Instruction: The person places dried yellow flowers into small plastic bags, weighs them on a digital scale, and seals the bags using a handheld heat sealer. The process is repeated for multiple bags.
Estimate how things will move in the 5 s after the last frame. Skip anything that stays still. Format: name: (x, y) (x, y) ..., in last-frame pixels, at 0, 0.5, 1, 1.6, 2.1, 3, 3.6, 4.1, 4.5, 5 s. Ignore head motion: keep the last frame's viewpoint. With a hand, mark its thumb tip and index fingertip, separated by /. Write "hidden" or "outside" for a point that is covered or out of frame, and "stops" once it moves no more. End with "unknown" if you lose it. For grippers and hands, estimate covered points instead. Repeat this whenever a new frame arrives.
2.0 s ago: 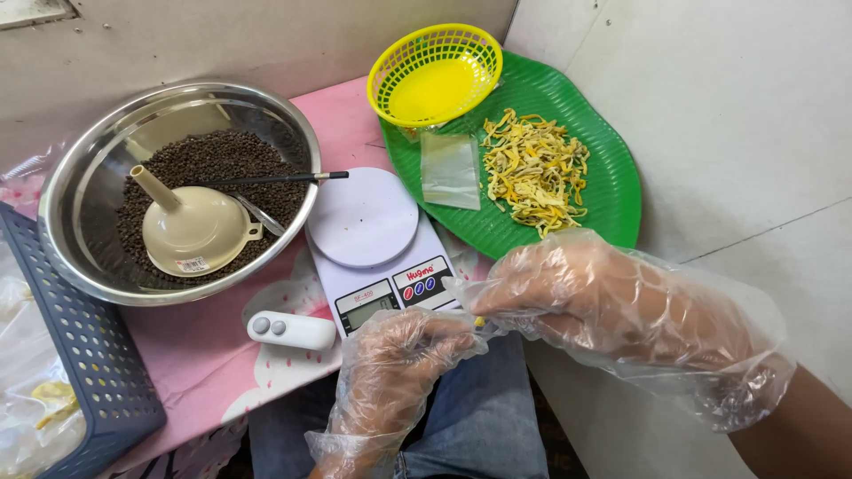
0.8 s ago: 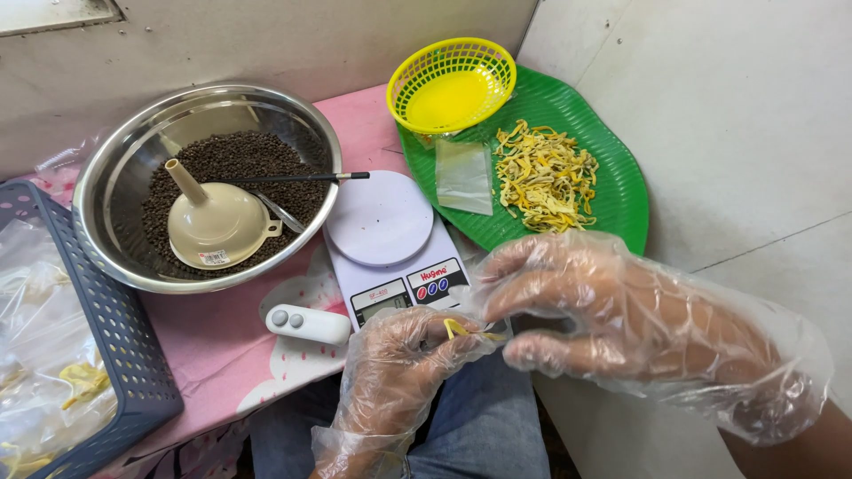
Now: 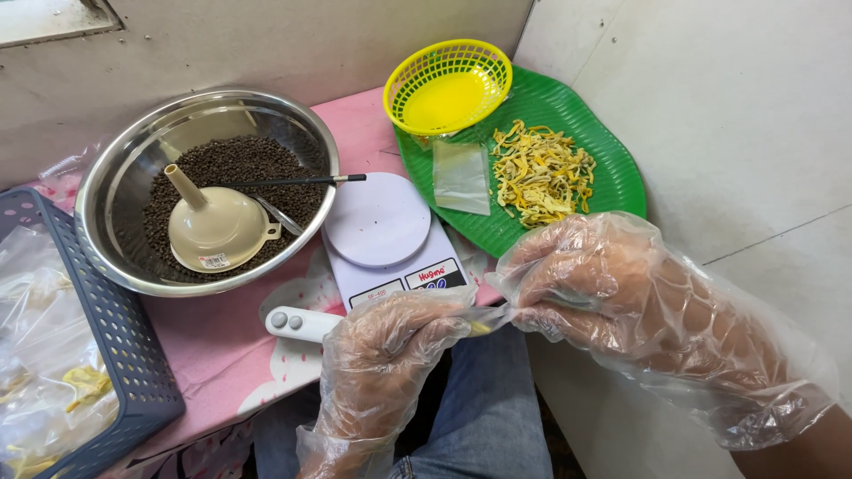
small clear plastic bag: (485, 321) (482, 307) (496, 284) (416, 217) (385, 215) (390, 217) (403, 247) (410, 221) (393, 175) (389, 195)
pinch of dried yellow flowers: (479, 326) hidden hidden (405, 293) (379, 242) (383, 246) (402, 286) (406, 288) (369, 250) (374, 248)
left hand: (452, 320)/(461, 315) (493, 335)/(490, 297) (488, 323)/(490, 310) (411, 229)/(420, 228) (339, 204)/(356, 192) (375, 200)/(369, 198) (387, 230)/(390, 214) (409, 210)/(404, 202) (367, 164)/(371, 152) (374, 171)/(374, 166)
right hand: (521, 320)/(519, 307) (525, 304)/(532, 286) (568, 251)/(579, 244) (429, 272)/(421, 265) (405, 224)/(407, 219) (403, 220)/(399, 209) (416, 250)/(419, 252) (416, 252)/(410, 251) (391, 218)/(389, 209) (395, 214)/(396, 197)

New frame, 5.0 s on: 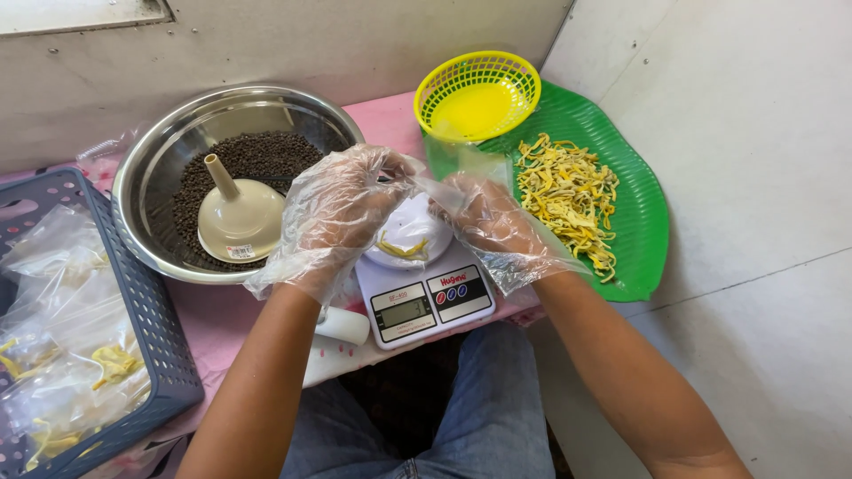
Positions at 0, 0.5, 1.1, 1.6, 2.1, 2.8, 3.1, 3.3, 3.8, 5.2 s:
small clear plastic bag: (421, 197) (421, 201) (432, 193) (553, 296) (544, 346) (506, 350) (490, 360) (498, 365) (482, 354) (485, 346)
pinch of dried yellow flowers: (402, 247) (405, 248) (408, 250) (560, 355) hidden hidden hidden hidden hidden hidden
left hand: (413, 173)/(411, 168) (414, 177)/(411, 169) (428, 175)/(419, 182) (540, 330)/(536, 260) (547, 359)/(531, 352) (484, 352)/(477, 351) (472, 363)/(466, 360) (477, 367)/(473, 366) (464, 353)/(463, 355) (471, 345)/(466, 349)
right hand: (423, 217)/(424, 199) (433, 218)/(435, 191) (467, 195)/(460, 184) (571, 296)/(568, 288) (567, 355)/(561, 354) (589, 247)/(585, 243) (543, 226)/(544, 217) (524, 224)/(546, 219) (539, 148)/(532, 140) (595, 187)/(564, 171)

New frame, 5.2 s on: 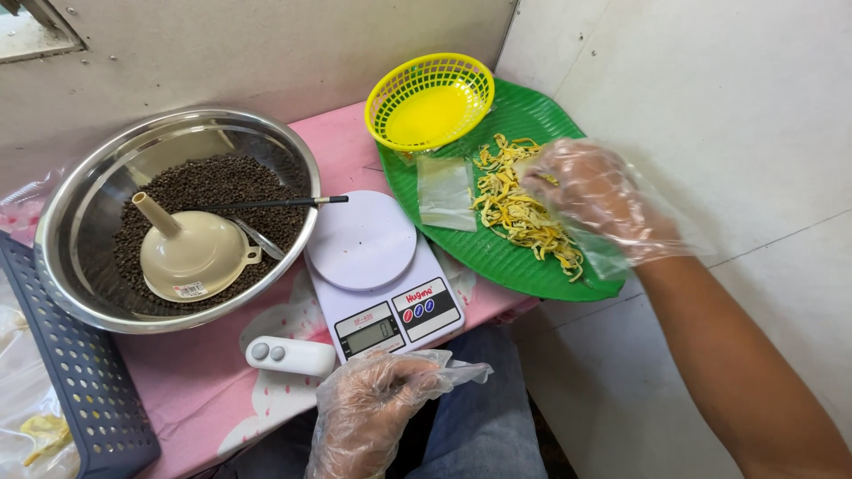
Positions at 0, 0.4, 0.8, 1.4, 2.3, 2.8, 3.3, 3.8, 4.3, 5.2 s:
small clear plastic bag: (455, 373) (442, 380) (459, 380) (451, 386) (472, 373) (469, 369) (474, 379) (472, 375) (477, 359) (490, 285)
pinch of dried yellow flowers: hidden hidden hidden (494, 215) (500, 380) hidden hidden hidden (463, 354) (457, 361)
left hand: (440, 373)/(436, 377) (424, 383)/(422, 382) (442, 382)/(438, 385) (437, 389)/(433, 390) (453, 381)/(453, 373) (452, 379)/(451, 373) (457, 387)/(457, 381) (460, 386)/(457, 372) (447, 373)/(445, 355) (457, 309)/(457, 311)
right hand: (559, 188)/(526, 175) (493, 179)/(497, 192) (515, 186)/(499, 173) (503, 232)/(492, 220) (544, 381)/(498, 371) (496, 373)/(538, 390) (522, 378)/(498, 379) (509, 352)/(486, 357) (493, 388)/(479, 323) (599, 219)/(583, 173)

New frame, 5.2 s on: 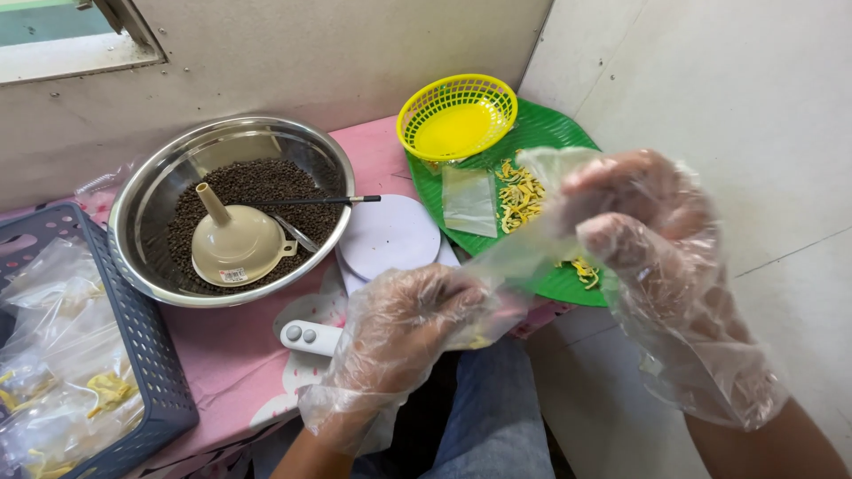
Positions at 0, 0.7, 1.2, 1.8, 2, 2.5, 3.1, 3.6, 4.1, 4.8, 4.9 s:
small clear plastic bag: (509, 273) (407, 203) (406, 206) (407, 205) (407, 205) (408, 205) (408, 204) (407, 204) (409, 204) (493, 321) (511, 323)
pinch of dried yellow flowers: (475, 341) (388, 264) (391, 263) (390, 262) (391, 262) (391, 262) (394, 265) (396, 263) (398, 263) (486, 388) (503, 387)
left hand: (477, 295)/(476, 300) (391, 181)/(388, 184) (396, 191)/(386, 179) (396, 192)/(390, 180) (393, 192)/(389, 182) (395, 192)/(390, 180) (403, 189)/(387, 178) (402, 189)/(394, 177) (400, 187)/(393, 177) (488, 330)/(495, 341) (498, 334)/(512, 329)
right hand: (609, 213)/(595, 173) (404, 259)/(409, 259) (412, 248)/(414, 228) (412, 251)/(412, 234) (412, 252)/(411, 236) (408, 252)/(413, 238) (416, 246)/(413, 246) (421, 248)/(416, 239) (422, 248)/(417, 237) (484, 364)/(472, 372) (501, 371)/(491, 376)

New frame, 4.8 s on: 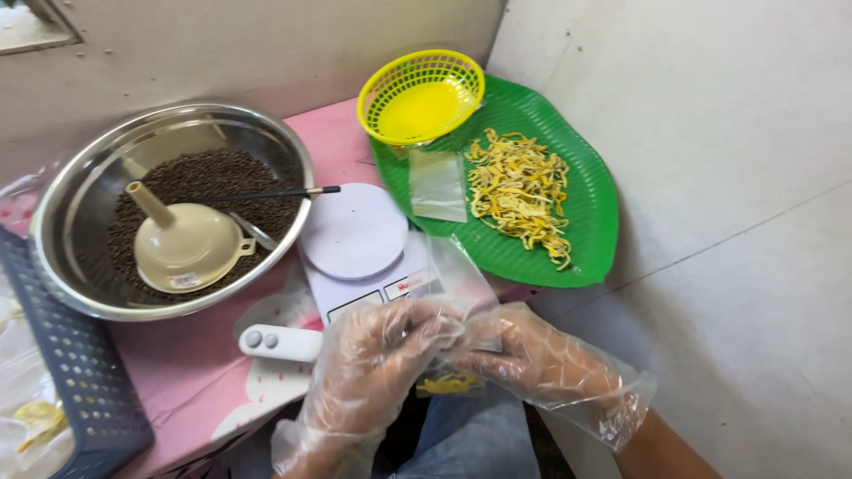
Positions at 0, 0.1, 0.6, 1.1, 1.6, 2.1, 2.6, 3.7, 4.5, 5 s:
small clear plastic bag: (455, 313) (477, 313) (522, 308) (526, 302) (497, 247) (436, 270) (470, 400) (440, 379) (452, 380) (464, 370)
pinch of dried yellow flowers: (450, 383) (470, 379) (501, 368) (532, 356) (438, 316) hidden hidden hidden hidden hidden
pinch of dried yellow flowers: hidden hidden hidden hidden hidden hidden hidden (573, 187) (519, 256) (522, 256)
left hand: (449, 323)/(458, 333) (461, 326)/(477, 319) (510, 330)/(506, 330) (521, 364)/(518, 327) (426, 314)/(414, 310) (370, 322)/(361, 328) (466, 411)/(473, 406) (425, 372)/(430, 376) (430, 364)/(451, 375) (452, 361)/(464, 369)
right hand: (447, 358)/(438, 366) (468, 363)/(460, 368) (542, 295)/(529, 294) (593, 233)/(590, 219) (622, 160)/(630, 159) (550, 205)/(548, 186) (497, 402)/(499, 392) (585, 190)/(582, 184) (535, 258)/(532, 249) (533, 269)/(528, 247)

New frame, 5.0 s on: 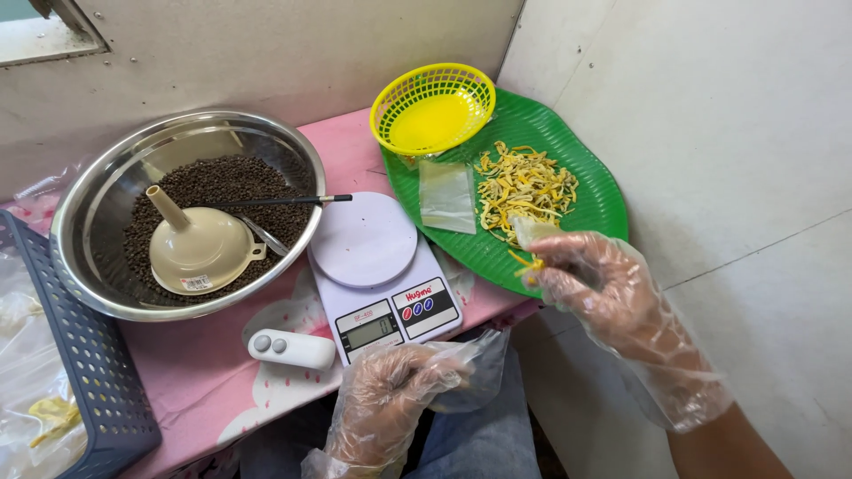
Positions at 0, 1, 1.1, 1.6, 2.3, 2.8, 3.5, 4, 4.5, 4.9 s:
small clear plastic bag: (469, 373) (448, 339) (446, 340) (457, 356) (466, 359) (456, 378) (451, 375) (448, 373) (443, 355) (439, 347)
pinch of dried yellow flowers: (528, 263) (471, 303) (468, 303) (507, 295) (445, 368) (435, 376) (438, 376) (440, 377) (447, 358) (453, 347)
left hand: (458, 363)/(469, 372) (434, 359)/(448, 357) (429, 362)/(432, 341) (432, 355)/(446, 364) (440, 367)/(447, 353) (437, 372)/(444, 357) (430, 373)/(441, 357) (426, 373)/(434, 355) (414, 362)/(422, 345) (403, 355)/(417, 338)
right hand: (539, 276)/(534, 254) (474, 346)/(482, 339) (468, 352)/(484, 347) (535, 330)/(516, 326) (491, 349)/(454, 335) (466, 356)/(472, 368) (431, 399)/(375, 368) (464, 355)/(428, 340) (469, 353)/(474, 344) (478, 319)/(491, 328)

